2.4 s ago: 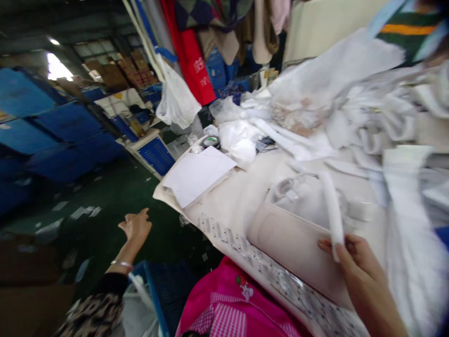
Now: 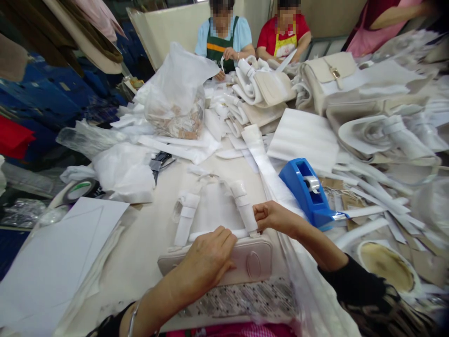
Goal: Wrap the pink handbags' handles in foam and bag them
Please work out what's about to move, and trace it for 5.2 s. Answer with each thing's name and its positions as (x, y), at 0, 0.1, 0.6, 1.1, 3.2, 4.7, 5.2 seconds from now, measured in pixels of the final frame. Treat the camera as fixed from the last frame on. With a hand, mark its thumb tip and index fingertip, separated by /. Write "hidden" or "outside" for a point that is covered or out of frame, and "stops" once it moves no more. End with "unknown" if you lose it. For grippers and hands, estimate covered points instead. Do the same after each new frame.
pale pink handbag with wrapped handles: (217, 248) (218, 247) (220, 248) (222, 244) (210, 244) (218, 232) (218, 227)
left hand: (232, 261)/(233, 251) (233, 261)/(233, 252) (235, 253)/(225, 241) (233, 229)/(221, 233) (207, 196)/(214, 188) (212, 193)/(219, 188) (214, 187)/(218, 185)
right hand: (252, 229)/(250, 223) (248, 227)/(247, 224) (253, 233)/(242, 230) (271, 252)/(269, 234) (224, 240)/(209, 227) (357, 259)/(339, 246) (351, 185)/(345, 182)

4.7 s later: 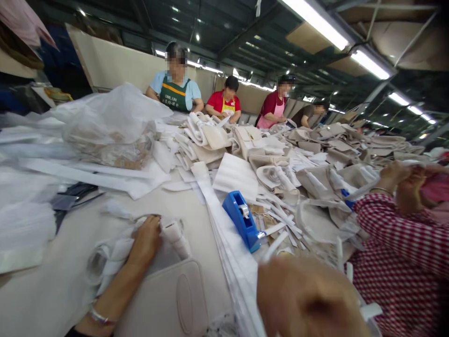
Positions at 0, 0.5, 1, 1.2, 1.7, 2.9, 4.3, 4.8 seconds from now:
pale pink handbag with wrapped handles: (158, 286) (159, 278) (163, 281) (166, 290) (129, 330) (154, 294) (166, 282) (161, 227)
brown hang tag with string: hidden (264, 218) (275, 190) (266, 184) (139, 212) (168, 184) (163, 213) (163, 205)
left hand: (156, 233)/(165, 226) (160, 226)/(164, 223) (155, 224)/(159, 224) (154, 226)/(162, 224) (142, 219)/(145, 214) (143, 216)/(149, 213) (152, 228)/(150, 219) (150, 224)/(155, 216)
right hand: (260, 263)/(253, 258) (268, 211)/(265, 209) (276, 186)/(276, 185) (270, 176)/(267, 173) (139, 201)/(138, 195) (165, 183)/(167, 185) (163, 216)/(159, 219) (158, 208)/(158, 206)

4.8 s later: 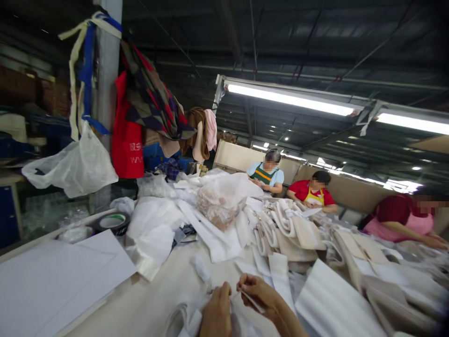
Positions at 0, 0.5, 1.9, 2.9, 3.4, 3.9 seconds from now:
pale pink handbag with wrapped handles: (239, 326) outside outside outside outside outside
brown hang tag with string: (244, 292) (248, 284) (235, 290) (262, 304) (244, 310) (244, 310)
left hand: (228, 309)/(234, 302) (231, 294)/(226, 287) (227, 300)/(237, 287) (225, 313)/(233, 314) (225, 315)/(230, 312) (232, 319)/(238, 313)

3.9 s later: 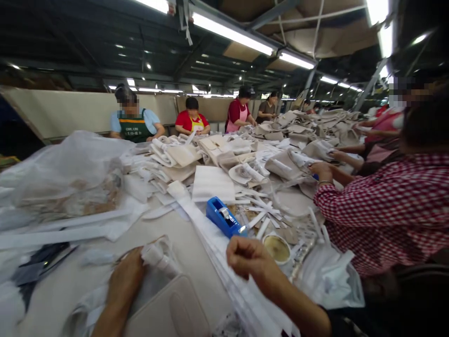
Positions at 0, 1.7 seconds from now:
right hand: (229, 258)/(232, 263) (194, 195)/(197, 197)

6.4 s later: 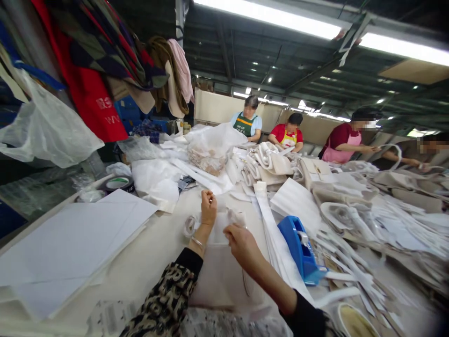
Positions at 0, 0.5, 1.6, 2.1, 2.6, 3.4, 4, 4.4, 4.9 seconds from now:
translucent plastic bag: (224, 262) (222, 228) (222, 253) (223, 273) (230, 305) (226, 331) (220, 282) (219, 270) (221, 268)
left hand: (214, 200)/(212, 195) (212, 201)/(213, 198) (231, 227)/(237, 230) (220, 281)/(233, 278) (219, 283)/(231, 280) (224, 284)/(234, 273) (217, 280)/(229, 274) (213, 274)/(219, 246) (219, 275)/(226, 248)
right hand: (228, 238)/(224, 239) (218, 211)/(219, 210) (224, 288)/(216, 272) outside/(252, 328) outside outside (223, 260)/(223, 267) (221, 253)/(221, 255) (221, 253)/(223, 256)

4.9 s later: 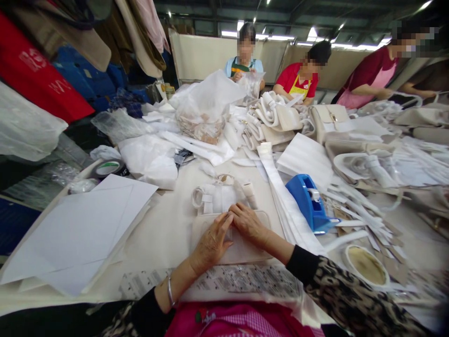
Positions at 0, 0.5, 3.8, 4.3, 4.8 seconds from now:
translucent plastic bag: (230, 234) (231, 227) (229, 233) (227, 225) (228, 211)
left hand: (229, 240)/(232, 217) (232, 242)/(238, 233) stops
right hand: (228, 220)/(230, 223) (234, 211)/(229, 213) (227, 218)/(224, 217) (224, 215)/(222, 212) (224, 185)/(222, 185)

